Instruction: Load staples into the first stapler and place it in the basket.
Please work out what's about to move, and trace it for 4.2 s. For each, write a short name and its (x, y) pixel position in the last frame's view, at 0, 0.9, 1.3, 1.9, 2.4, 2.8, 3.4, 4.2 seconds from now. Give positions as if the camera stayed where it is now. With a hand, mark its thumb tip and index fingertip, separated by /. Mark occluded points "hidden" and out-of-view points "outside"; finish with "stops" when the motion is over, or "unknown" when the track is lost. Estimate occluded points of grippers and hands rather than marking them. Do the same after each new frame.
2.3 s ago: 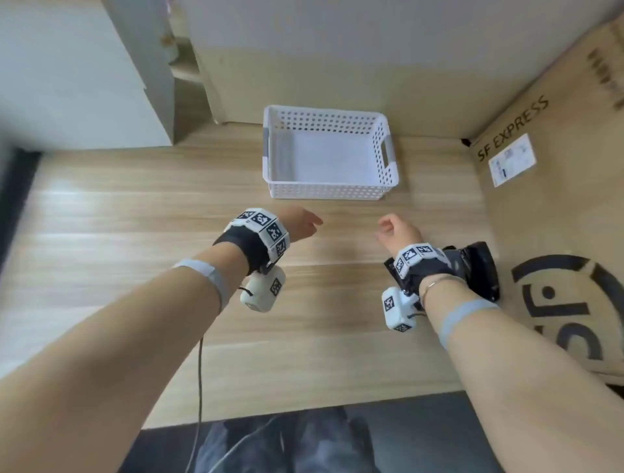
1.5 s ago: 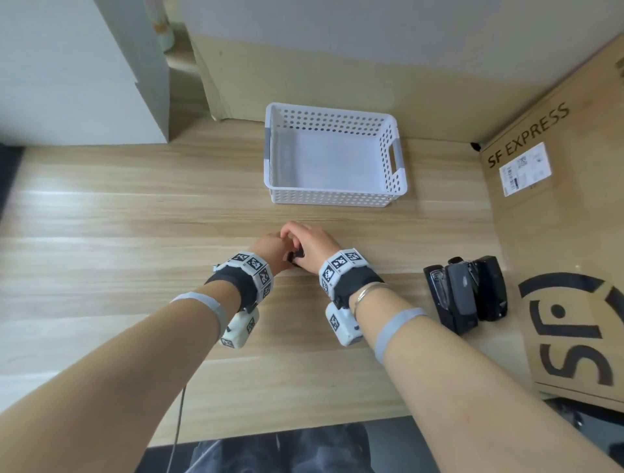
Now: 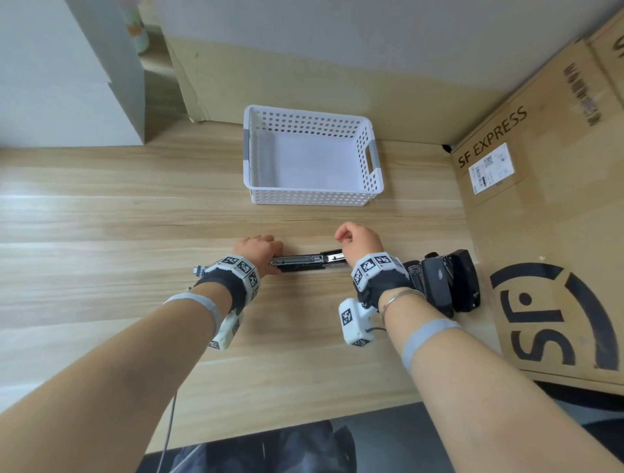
small silver staple strip: hidden hidden hidden (278, 231) (291, 257) (289, 259) (287, 259) hidden
left hand: (280, 270)/(278, 253) (226, 265)/(230, 264) (233, 257)/(236, 255) (276, 228)/(273, 228) (280, 264)/(280, 248) (280, 263)/(277, 252) (280, 262)/(277, 252) (216, 268)/(231, 266)
right hand: (353, 239)/(335, 240) (307, 250)/(289, 252) (296, 249)/(280, 251) (275, 239)/(276, 231) (299, 256)/(292, 258) (294, 256)/(290, 255) (293, 257)/(293, 258) (278, 244)/(276, 249)

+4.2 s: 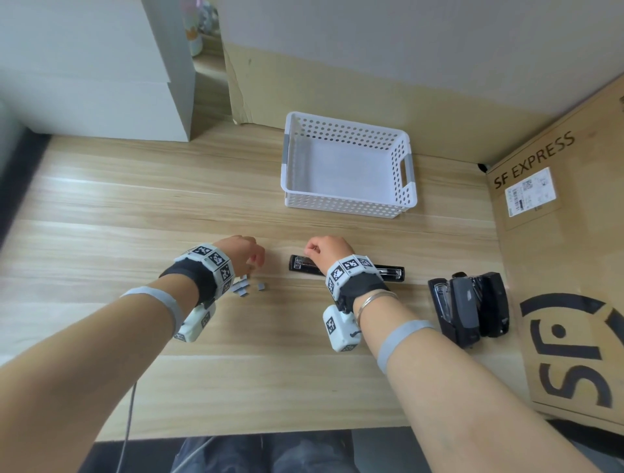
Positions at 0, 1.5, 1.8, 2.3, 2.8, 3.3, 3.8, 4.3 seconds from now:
small silver staple strip: hidden (308, 241) (314, 257) (312, 263) (317, 263) hidden hidden hidden
left hand: (246, 265)/(260, 265) (301, 240)/(299, 241) (298, 264)/(298, 251) (302, 266)/(296, 258) (300, 268)/(295, 260) (234, 260)/(252, 263) (244, 263)/(251, 261) (267, 254)/(272, 245)
right hand: (308, 248)/(305, 253) (300, 243)/(302, 239) (313, 257)/(308, 259) (308, 266)/(307, 262) (328, 259)/(317, 259) (305, 252)/(297, 257) (306, 255)/(298, 260) (302, 254)/(297, 252)

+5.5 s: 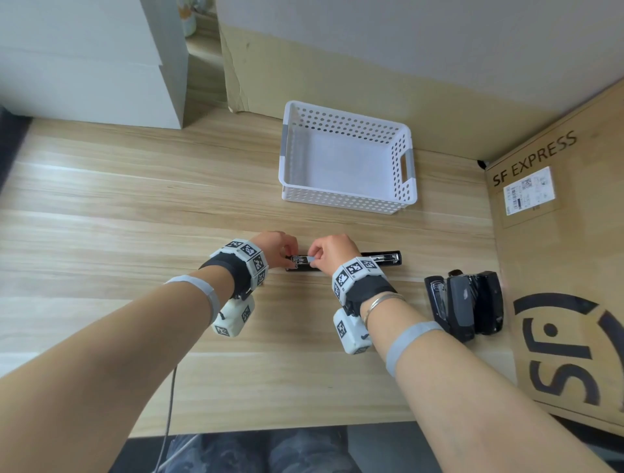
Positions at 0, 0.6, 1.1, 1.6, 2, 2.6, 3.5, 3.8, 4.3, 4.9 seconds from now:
small silver staple strip: hidden hidden hidden hidden hidden (266, 250) (303, 260) stops
left hand: (293, 264)/(292, 253) (296, 266)/(293, 254) (291, 262)/(294, 253) (229, 260)/(231, 255) (217, 278)/(219, 274) (263, 248)/(268, 236) (296, 265)/(297, 251) (296, 263)/(295, 256) stops
right hand: (313, 261)/(309, 259) (305, 255)/(306, 259) (322, 246)/(319, 251) (296, 246)/(293, 253) (288, 252)/(285, 259) (278, 253)/(276, 250) (313, 258)/(304, 258) (313, 256)/(305, 258) (307, 258)/(305, 257) (312, 259)/(310, 256)

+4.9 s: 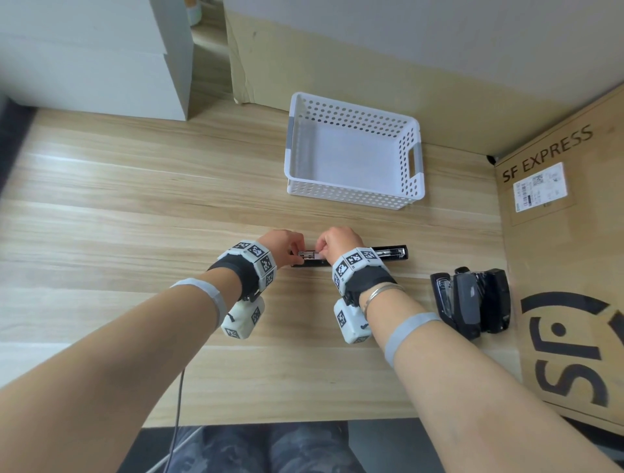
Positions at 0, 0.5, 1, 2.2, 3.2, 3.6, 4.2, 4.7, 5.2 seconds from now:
small silver staple strip: hidden hidden hidden (302, 236) (304, 256) (304, 255) (302, 256) hidden hidden
left hand: (302, 259)/(300, 251) (229, 240)/(245, 232) (228, 253)/(228, 246) (300, 240)/(299, 230) (294, 261)/(297, 251) (301, 262)/(298, 250) (301, 262)/(298, 251) (299, 261)/(297, 251) (297, 254)/(298, 250)
right hand: (317, 254)/(315, 251) (318, 239)/(298, 242) (303, 248)/(286, 248) (302, 241)/(303, 235) (310, 257)/(306, 253) (309, 253)/(307, 250) (303, 254)/(306, 252) (345, 230)/(332, 232) (384, 265)/(380, 249)

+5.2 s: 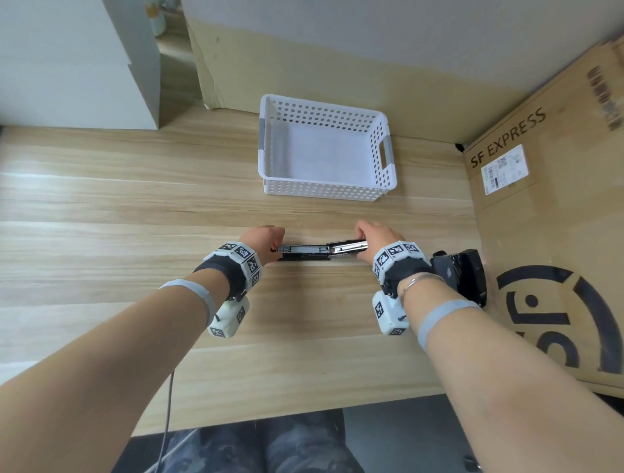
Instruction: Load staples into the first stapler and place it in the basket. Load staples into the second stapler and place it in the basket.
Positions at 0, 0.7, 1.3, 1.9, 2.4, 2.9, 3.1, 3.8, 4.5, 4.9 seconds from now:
slim black stapler: (327, 251) (291, 253) (294, 253) (301, 133) (282, 146) (284, 153) stops
gray and black stapler: (447, 269) (447, 269) (447, 269) hidden hidden hidden hidden (450, 274) (295, 251) (323, 255)
left hand: (278, 252)/(278, 247) (262, 245)/(275, 240) (269, 191)/(276, 193) (266, 138)/(262, 130) (263, 139)/(264, 134) (263, 141)/(268, 135) (271, 157)/(277, 152) (305, 246)/(309, 247) (288, 262)/(287, 241) (282, 265)/(284, 246)
right hand: (363, 255)/(358, 239) (290, 262)/(290, 250) (310, 264)/(309, 253) (301, 153)/(309, 148) (283, 163)/(287, 163) (300, 141)/(306, 144) (331, 155)/(324, 162) (424, 272)/(425, 253) (298, 264)/(287, 239) (333, 253)/(317, 235)

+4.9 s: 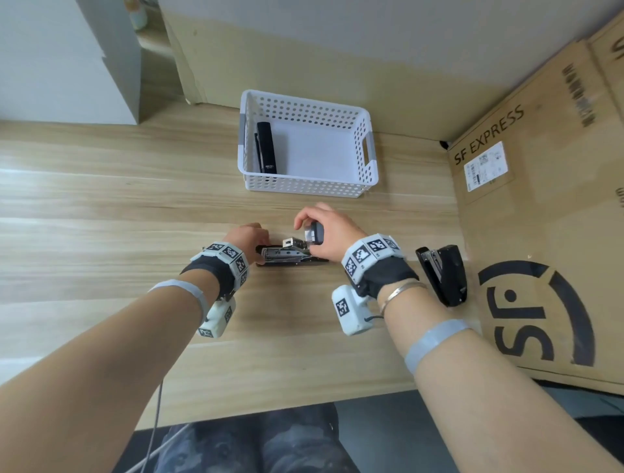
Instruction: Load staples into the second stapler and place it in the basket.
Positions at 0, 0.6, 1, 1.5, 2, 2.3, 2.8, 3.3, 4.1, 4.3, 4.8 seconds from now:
gray and black stapler: (301, 250) (324, 251) stops
small silver staple strip: hidden hidden hidden (214, 254) (241, 240) (258, 231) (272, 240) (282, 252) hidden hidden hidden
left hand: (264, 261)/(266, 242) (265, 260)/(266, 242) (245, 252)/(254, 238) (204, 251)/(212, 246) (223, 236)/(225, 236) (258, 234)/(255, 233) (263, 245)/(268, 241) (266, 263)/(269, 242) (265, 262)/(266, 245) (258, 239)/(258, 225) (229, 233)/(233, 229)
right hand: (312, 248)/(296, 230) (378, 252)/(363, 235) (322, 219)/(297, 208) (286, 231)/(263, 232) (280, 242)/(260, 242) (256, 237)/(262, 225) (277, 242)/(274, 237) (282, 251)/(277, 248) (303, 245)/(294, 246) (308, 236)/(297, 238) (294, 241)/(282, 242)

